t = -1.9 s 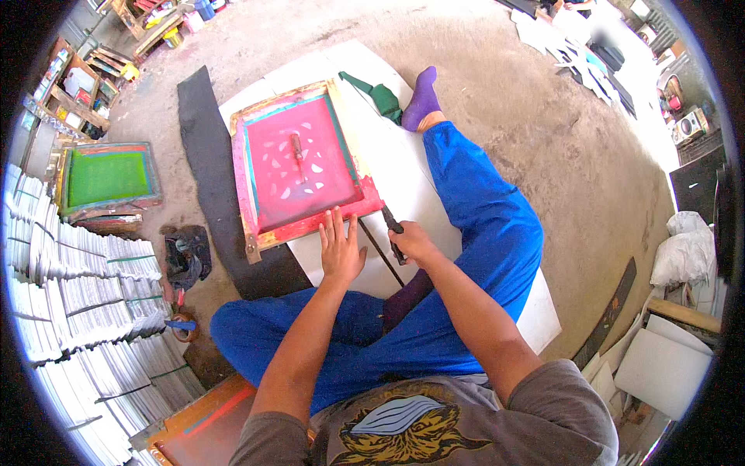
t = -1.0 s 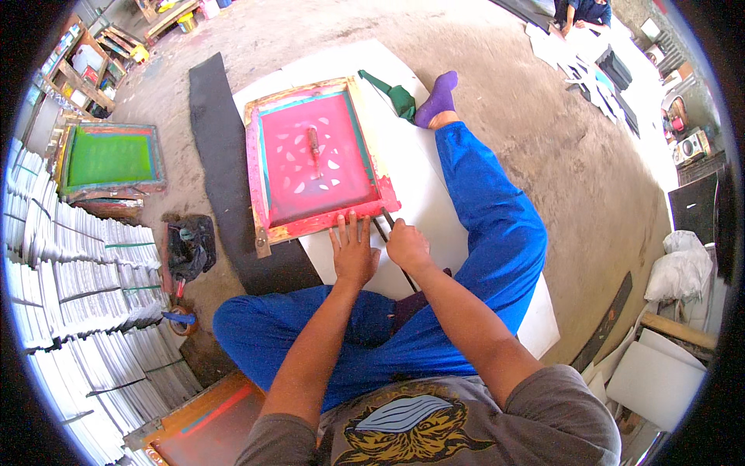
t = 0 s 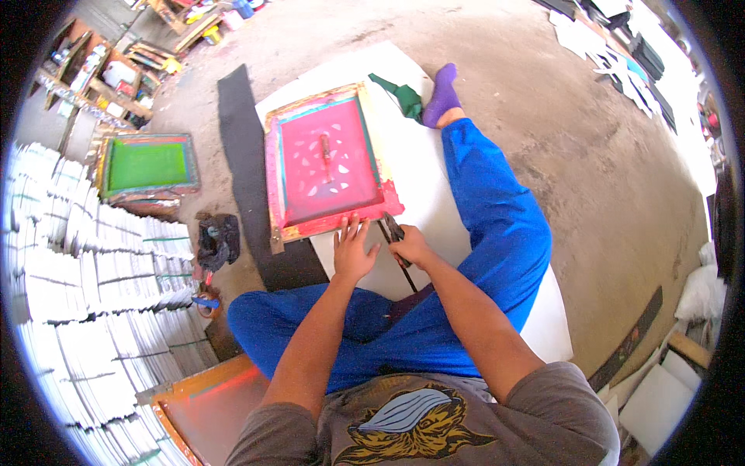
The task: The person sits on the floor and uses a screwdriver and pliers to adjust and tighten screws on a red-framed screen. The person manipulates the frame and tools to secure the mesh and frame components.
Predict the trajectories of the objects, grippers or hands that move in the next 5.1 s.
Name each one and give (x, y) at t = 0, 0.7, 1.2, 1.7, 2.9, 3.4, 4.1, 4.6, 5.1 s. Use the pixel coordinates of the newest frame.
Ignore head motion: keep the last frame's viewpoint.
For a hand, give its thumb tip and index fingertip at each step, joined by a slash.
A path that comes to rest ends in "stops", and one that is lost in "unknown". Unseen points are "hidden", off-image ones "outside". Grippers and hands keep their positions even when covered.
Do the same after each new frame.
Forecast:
black pliers: (397, 235) (313, 276) (393, 233) (391, 228) (405, 231) (327, 266) (400, 226) (403, 216) (405, 215)
left hand: (374, 244)/(363, 217) (300, 257)/(301, 265) (305, 256)/(301, 265) (378, 244)/(369, 218) (382, 239)/(374, 217) (305, 265)/(304, 266) (363, 247)/(362, 231) (382, 246)/(380, 221) (384, 247)/(382, 226)
right hand: (394, 248)/(394, 242) (309, 275)/(317, 282) (387, 243)/(401, 244) (395, 236)/(404, 234) (401, 246)/(405, 244) (328, 278)/(338, 273) (395, 231)/(408, 237) (399, 224)/(412, 224) (414, 228)/(417, 222)

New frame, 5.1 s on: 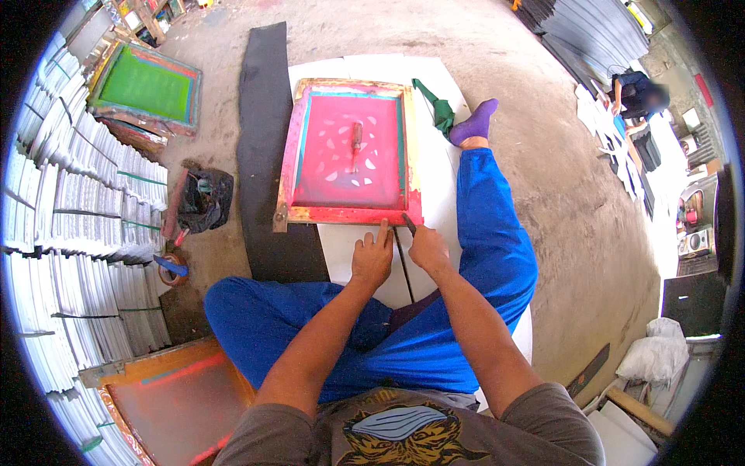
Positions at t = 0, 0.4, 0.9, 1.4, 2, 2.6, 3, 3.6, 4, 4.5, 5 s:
black pliers: (411, 226) (410, 229) (356, 253) (317, 266) (405, 229) (414, 229) (407, 229) (422, 224) (416, 232) (410, 236) (411, 230)
left hand: (383, 252)/(387, 231) (382, 248)/(384, 227) (336, 244)/(334, 241) (285, 258)/(275, 254) (372, 253)/(371, 221) (385, 254)/(379, 222) (381, 251)/(381, 223) (387, 227)/(384, 220) (388, 219)/(387, 216) (383, 210)/(379, 207) (379, 223)/(370, 212)
right hand: (418, 241)/(420, 236) (412, 245)/(414, 239) (363, 270)/(366, 265) (314, 272)/(321, 276) (402, 236)/(412, 241) (413, 233)/(418, 238) (408, 246)/(412, 245) (420, 237)/(429, 236) (416, 244)/(425, 247) (408, 242)/(417, 245) (409, 235)/(415, 240)

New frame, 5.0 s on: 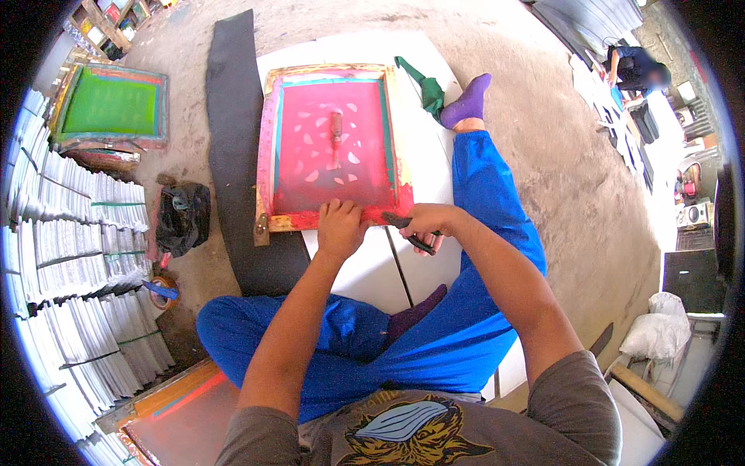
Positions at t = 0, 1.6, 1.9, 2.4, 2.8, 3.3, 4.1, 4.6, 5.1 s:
black pliers: (404, 227) (393, 242) (392, 237) (316, 270) (298, 277) (383, 229) (395, 209) (400, 218) (400, 222)
left hand: (369, 222)/(359, 211) (369, 225)/(363, 208) (376, 221)/(377, 208) (298, 244)/(303, 253) (272, 251)/(269, 262) (340, 254)/(330, 242) (376, 252)/(368, 230) (376, 251)/(368, 232) (372, 253)/(362, 238)
right hand: (402, 233)/(409, 237) (393, 258)/(401, 256) (395, 249)/(403, 248) (317, 284)/(328, 284) (291, 284)/(303, 289) (392, 239)/(398, 233) (409, 210)/(413, 209) (412, 232)/(414, 226) (401, 236)/(410, 229)

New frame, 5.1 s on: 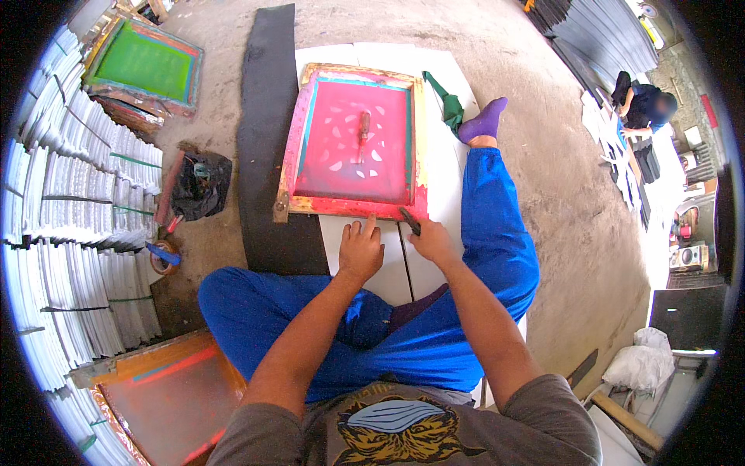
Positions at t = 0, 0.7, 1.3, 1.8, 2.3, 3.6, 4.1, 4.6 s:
black pliers: (411, 223) (417, 217) (407, 230) (399, 225) (395, 221) (316, 251) (305, 257) (390, 231)
left hand: (381, 247)/(374, 232) (400, 233)/(398, 206) (378, 249)/(375, 224) (377, 250)/(375, 227) (381, 250)/(377, 230) (299, 242)/(293, 240) (280, 248)/(273, 243) (337, 250)/(321, 246)
right hand: (411, 235)/(419, 230) (419, 229)/(428, 226) (407, 240)/(417, 241) (401, 240)/(407, 239) (396, 239)/(401, 236) (325, 267)/(327, 263) (303, 266)/(314, 269) (380, 235)/(393, 241)

